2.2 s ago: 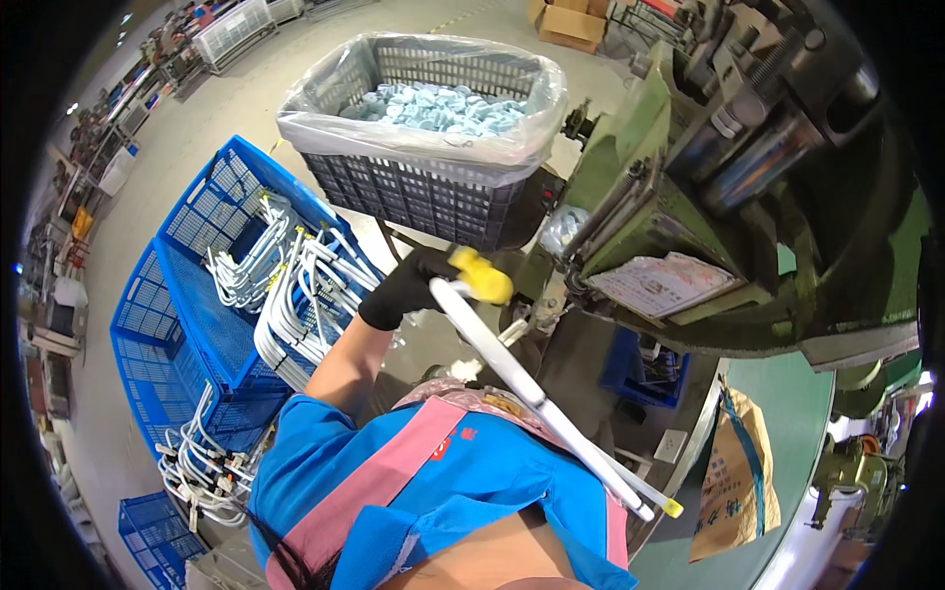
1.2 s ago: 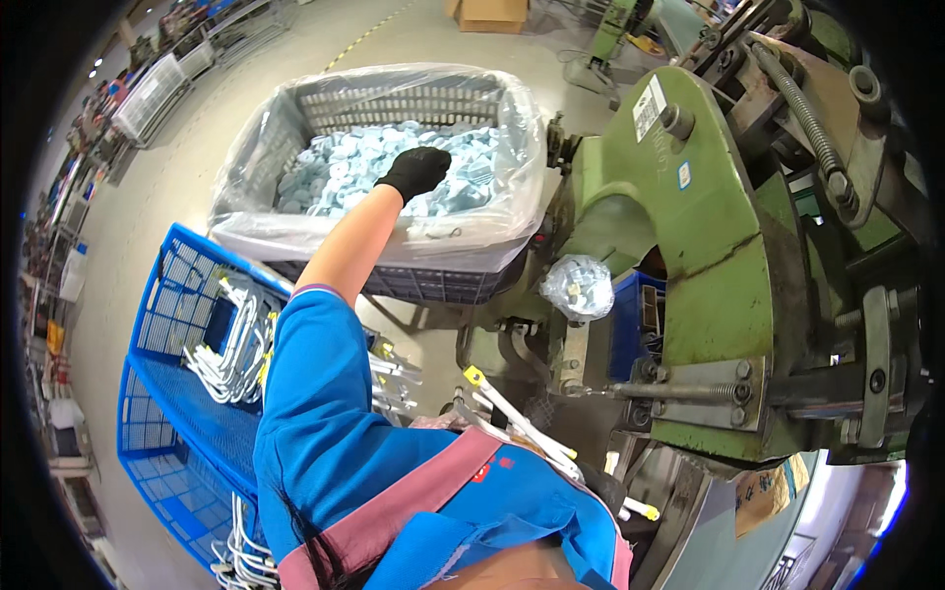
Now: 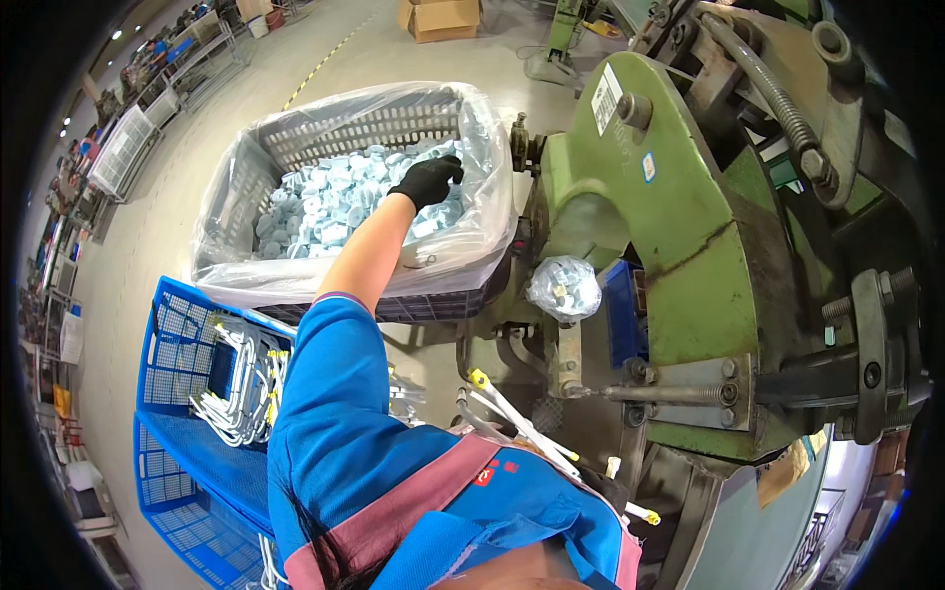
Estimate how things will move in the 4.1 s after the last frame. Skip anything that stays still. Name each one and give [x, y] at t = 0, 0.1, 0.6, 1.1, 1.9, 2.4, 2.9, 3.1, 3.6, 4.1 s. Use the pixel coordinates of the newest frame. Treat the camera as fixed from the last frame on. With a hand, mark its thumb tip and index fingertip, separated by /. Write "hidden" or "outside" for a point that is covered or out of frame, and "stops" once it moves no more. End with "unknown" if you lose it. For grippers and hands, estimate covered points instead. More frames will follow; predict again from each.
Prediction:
white tube frame with yellow end caps: [539, 442] [540, 445] [540, 447] [540, 446] [566, 433] [588, 431] [593, 430] [594, 424] [572, 396] [566, 395]
left hand: [439, 183]/[454, 180] [429, 190]/[448, 189] [423, 221]/[433, 215] [430, 212]/[429, 207] [389, 206]/[373, 188] [576, 375]/[572, 349] [583, 391]/[575, 370] [550, 414]/[544, 393] [494, 413]/[488, 400] [496, 408]/[489, 396]
right hand: [578, 486]/[579, 471] [577, 488]/[579, 473] [573, 486]/[578, 469] [572, 483]/[575, 467] [613, 452]/[609, 437] [627, 442]/[625, 423] [629, 435]/[621, 414] [626, 419]/[616, 396] [601, 389]/[597, 369] [601, 385]/[596, 363]

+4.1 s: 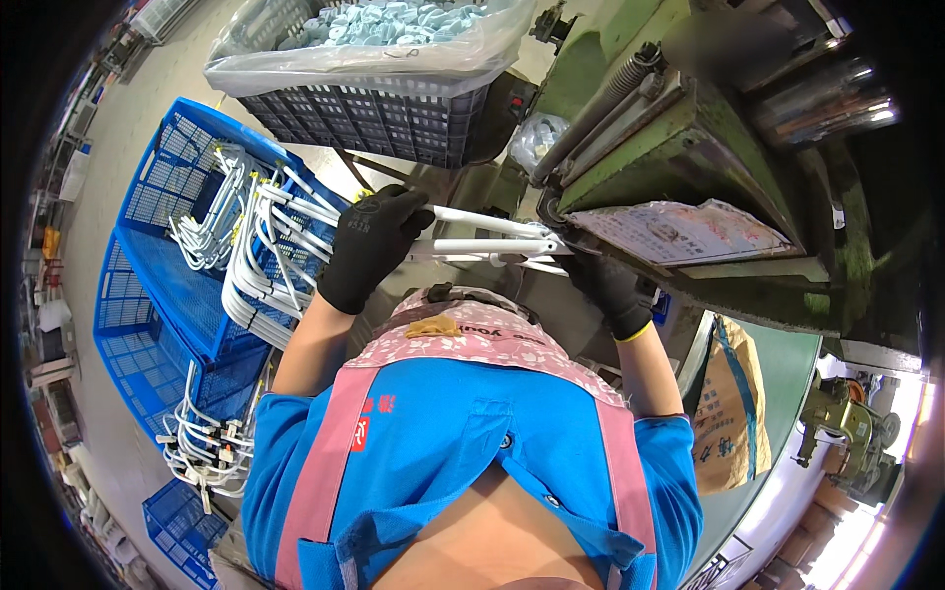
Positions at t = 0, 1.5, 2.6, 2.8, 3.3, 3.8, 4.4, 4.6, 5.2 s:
white tube frame with yellow end caps: [509, 240] [505, 243] [518, 242] [515, 241] [515, 244] [522, 243] [533, 253] [531, 257] [508, 240]
light blue plastic joint disc: hidden [462, 308] [499, 241] [489, 257] [481, 258] [491, 240] [511, 245] [517, 247] [530, 250]
left hand: [427, 218]/[424, 202] [484, 288]/[486, 292] [498, 260]/[515, 249] [492, 257]/[517, 258] [489, 254]/[512, 232] [506, 268]/[515, 228] [548, 261]/[545, 223] [520, 265]/[525, 229] [454, 192]/[463, 179]
right hand: [554, 256]/[555, 226] [556, 276]/[565, 251] [547, 274]/[563, 253] [553, 279]/[565, 247] [550, 274]/[566, 253] [551, 278]/[565, 247] [545, 275]/[563, 251] [548, 279]/[562, 258] [561, 280]/[578, 265]

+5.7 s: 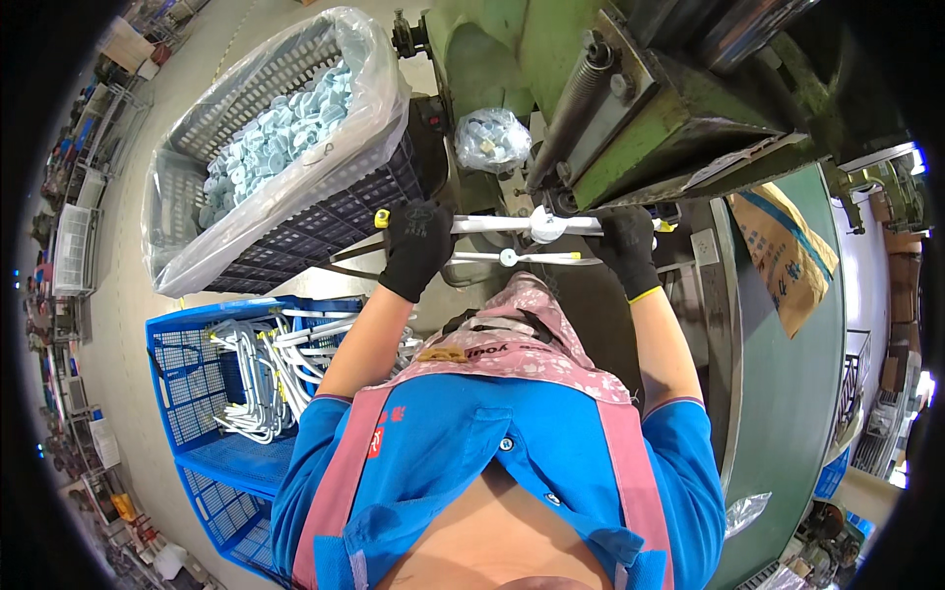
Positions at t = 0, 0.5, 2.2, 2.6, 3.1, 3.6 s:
white tube frame with yellow end caps: [520, 236] [521, 236] outside outside outside outside
light blue plastic joint disc: [545, 224] [546, 225] outside outside outside outside
left hand: [449, 221]/[450, 216] [450, 225]/[453, 212] outside outside outside outside
right hand: [589, 233]/[594, 216] [590, 231]/[593, 218] outside outside outside outside

